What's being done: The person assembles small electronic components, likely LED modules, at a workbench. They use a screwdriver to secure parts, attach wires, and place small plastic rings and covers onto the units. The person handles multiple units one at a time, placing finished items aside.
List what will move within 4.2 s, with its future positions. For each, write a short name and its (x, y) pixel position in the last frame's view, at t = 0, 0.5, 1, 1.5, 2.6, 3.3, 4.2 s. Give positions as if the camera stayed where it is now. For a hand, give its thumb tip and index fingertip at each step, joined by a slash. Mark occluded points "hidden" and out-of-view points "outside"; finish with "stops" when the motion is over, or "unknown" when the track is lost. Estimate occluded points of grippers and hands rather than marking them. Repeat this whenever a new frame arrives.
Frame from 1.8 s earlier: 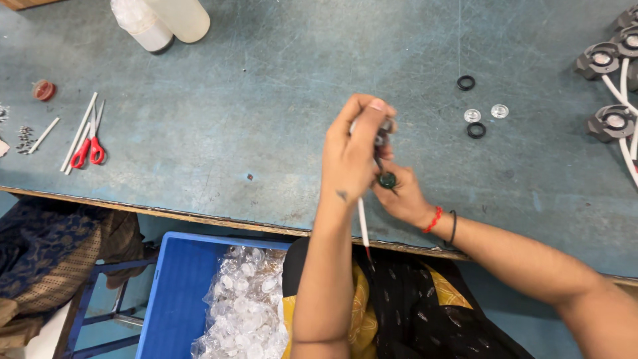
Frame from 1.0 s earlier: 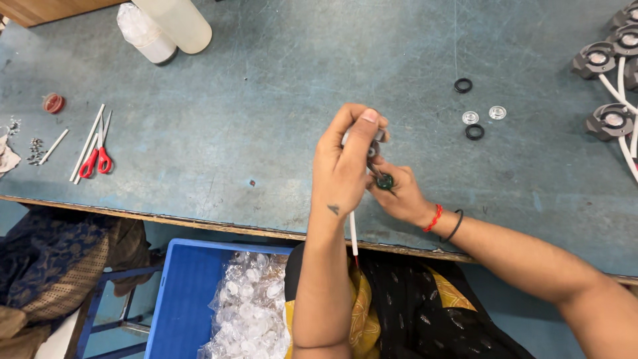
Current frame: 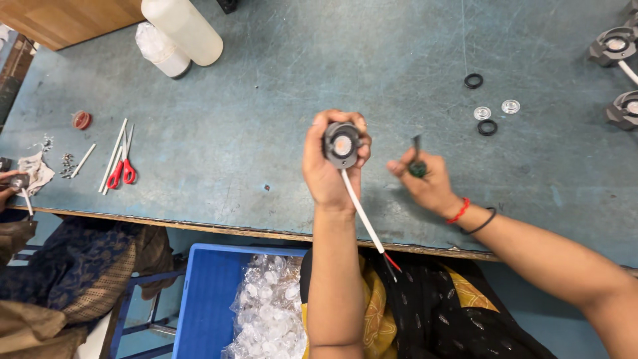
grey LED module with white cable: (342, 146) (357, 151) (353, 145) (369, 136) (366, 150) stops
green-handled screwdriver: (418, 164) (428, 147) (423, 149) (421, 151) (417, 155) (415, 157) (413, 158)
left hand: (319, 120)/(345, 122) (333, 121)/(360, 127) (330, 117)/(355, 120) (359, 123)/(366, 107) (352, 133)/(369, 125) stops
right hand: (392, 165)/(403, 174) (403, 149)/(413, 160) (398, 154)/(408, 164) (397, 156)/(405, 164) (395, 160)/(399, 165) (394, 164)/(395, 165) (391, 164)/(395, 167)

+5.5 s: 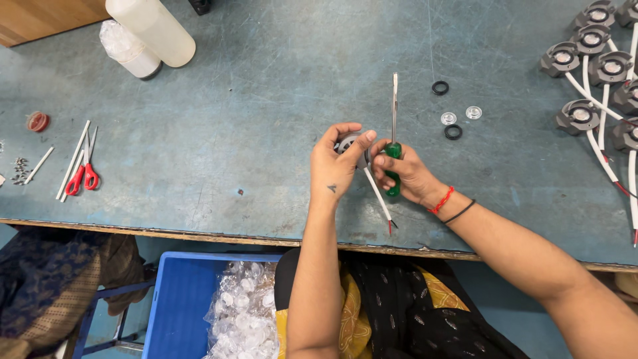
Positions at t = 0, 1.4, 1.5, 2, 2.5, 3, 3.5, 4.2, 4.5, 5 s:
grey LED module with white cable: (352, 148) (368, 146) (364, 147) (355, 153) (382, 136) (385, 133) (378, 137) (372, 145) (378, 144) (368, 145)
green-handled screwdriver: (394, 144) (391, 144) (387, 146) (379, 148) (402, 137) (404, 134) (400, 138) (399, 140) (402, 141) (407, 145)
left hand: (369, 134)/(359, 129) (368, 154)/(368, 126) (366, 156)/(367, 129) (354, 160)/(356, 138) (385, 144)/(382, 119) (383, 129)/(385, 114) (383, 136)/(371, 117) (364, 134)/(366, 123) (380, 163)/(375, 123) (378, 166)/(368, 121)
right hand: (378, 159)/(374, 156) (382, 150)/(373, 157) (380, 152)/(369, 159) (372, 156)/(366, 160) (400, 137)/(386, 148) (404, 132)/(389, 147) (400, 137)/(385, 148) (392, 138)/(383, 152) (396, 134)/(384, 150) (392, 152)/(385, 164)

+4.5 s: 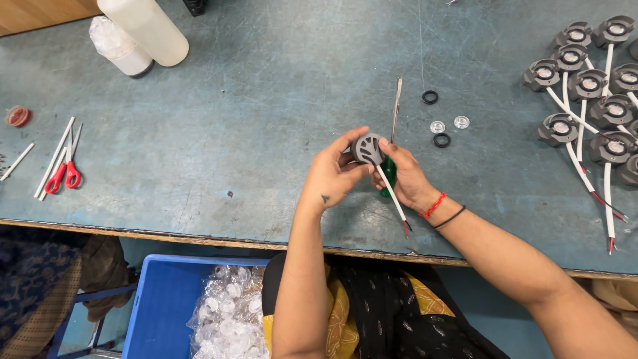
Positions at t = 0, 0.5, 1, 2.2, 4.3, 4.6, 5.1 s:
grey LED module with white cable: (368, 150) (358, 150) (302, 125) (337, 159) (355, 163) (362, 144) (353, 156)
left hand: (369, 168)/(366, 129) (367, 171)/(358, 126) (319, 142)/(291, 107) (352, 141)/(333, 153) unknown
right hand: (385, 140)/(373, 156) (381, 158)/(374, 170) (382, 155)/(375, 167) (366, 170)/(359, 165) (370, 174)/(382, 164) (374, 165)/(387, 158) (366, 174)/(375, 169)

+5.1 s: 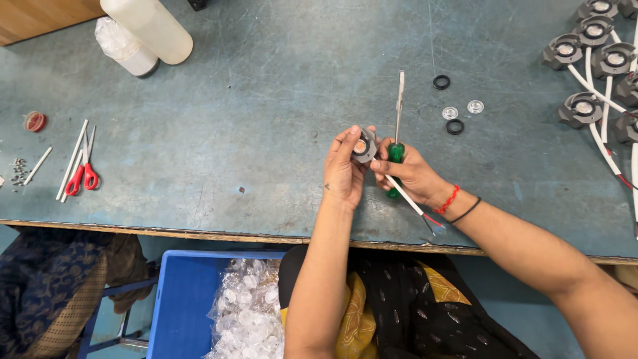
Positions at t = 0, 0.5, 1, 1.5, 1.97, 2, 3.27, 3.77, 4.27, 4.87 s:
grey LED module with white cable: (362, 147) (346, 150) (336, 151) (329, 148) (305, 147) (305, 147) (287, 158) hidden hidden (300, 133)
green-handled screwdriver: (397, 143) (387, 150) (385, 157) (386, 153) (378, 163) (378, 164) (351, 178) (343, 164) (335, 149) (362, 159)
left hand: (352, 130)/(358, 130) (322, 130)/(340, 127) (312, 129)/(328, 128) (302, 131)/(320, 127) (275, 132)/(300, 125) (274, 132)/(299, 126) (259, 146)/(280, 142) unknown
right hand: (376, 164)/(385, 159) (369, 171)/(369, 166) (367, 178)/(361, 174) (369, 166)/(368, 166) (365, 175)/(378, 172) (365, 177)/(378, 173) (345, 188)/(357, 181) (332, 150)/(333, 142) (322, 157)/(327, 152) (352, 167)/(364, 169)

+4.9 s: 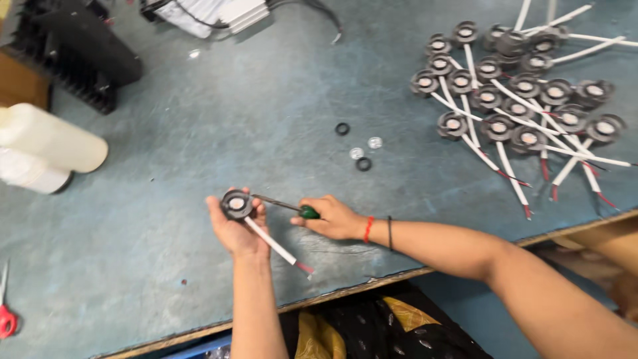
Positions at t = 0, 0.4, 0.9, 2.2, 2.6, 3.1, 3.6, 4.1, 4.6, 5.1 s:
grey LED module with white cable: (236, 204) (236, 207) (248, 205) (280, 233) (283, 222) (254, 223) (256, 246) (264, 258) (265, 260) (269, 206)
green-handled screwdriver: (301, 210) (309, 223) (311, 218) (324, 229) (326, 216) (328, 200) stops
left hand: (206, 200)/(233, 190) (205, 206)/(228, 189) (219, 201)/(241, 185) (283, 231)/(269, 196) (305, 229)/(280, 198) (246, 223)/(254, 198) (216, 237)/(260, 216) (229, 248)/(280, 231) (231, 249)/(282, 231) (246, 192)/(266, 186)
right hand: (294, 221)/(306, 219) (303, 237)/(314, 231) (303, 233)/(319, 227) (310, 243)/(306, 236) (310, 246)/(306, 238) (309, 213)/(318, 222) (312, 212)/(319, 222) (318, 219)/(321, 221) (320, 221)/(325, 224) (306, 214)/(316, 224)

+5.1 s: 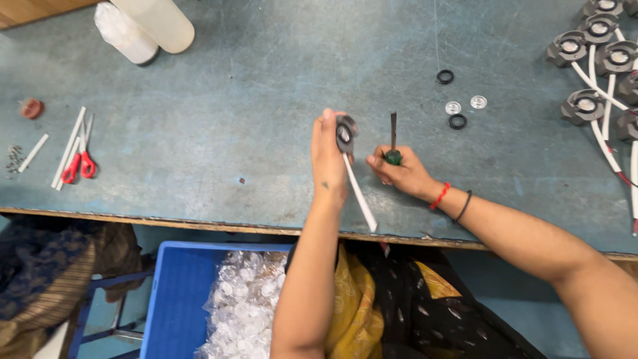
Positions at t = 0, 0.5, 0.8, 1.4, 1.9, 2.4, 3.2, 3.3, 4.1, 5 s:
grey LED module with white cable: (345, 135) (402, 148) (520, 154) (577, 135) stops
green-handled screwdriver: (393, 152) (444, 159) (560, 167) (529, 230) (408, 156) (390, 131) (371, 124) (366, 123) (375, 131) (411, 121)
left hand: (328, 114)/(344, 116) (410, 134)/(402, 130) (422, 174)/(406, 154) (488, 199)/(478, 170) (405, 100)/(419, 124) (357, 86)/(393, 99) (332, 93)/(362, 95) (328, 95)/(355, 96) (356, 112)/(365, 116) (378, 111)/(378, 120)
right hand: (370, 158)/(375, 172) (419, 167)/(415, 178) (534, 173)/(544, 177) (497, 237)/(495, 242) (417, 259)/(415, 252) (411, 191)/(414, 189) (418, 200)/(422, 199) (421, 205)/(426, 203) (469, 184)/(473, 173) (404, 141)/(415, 138)

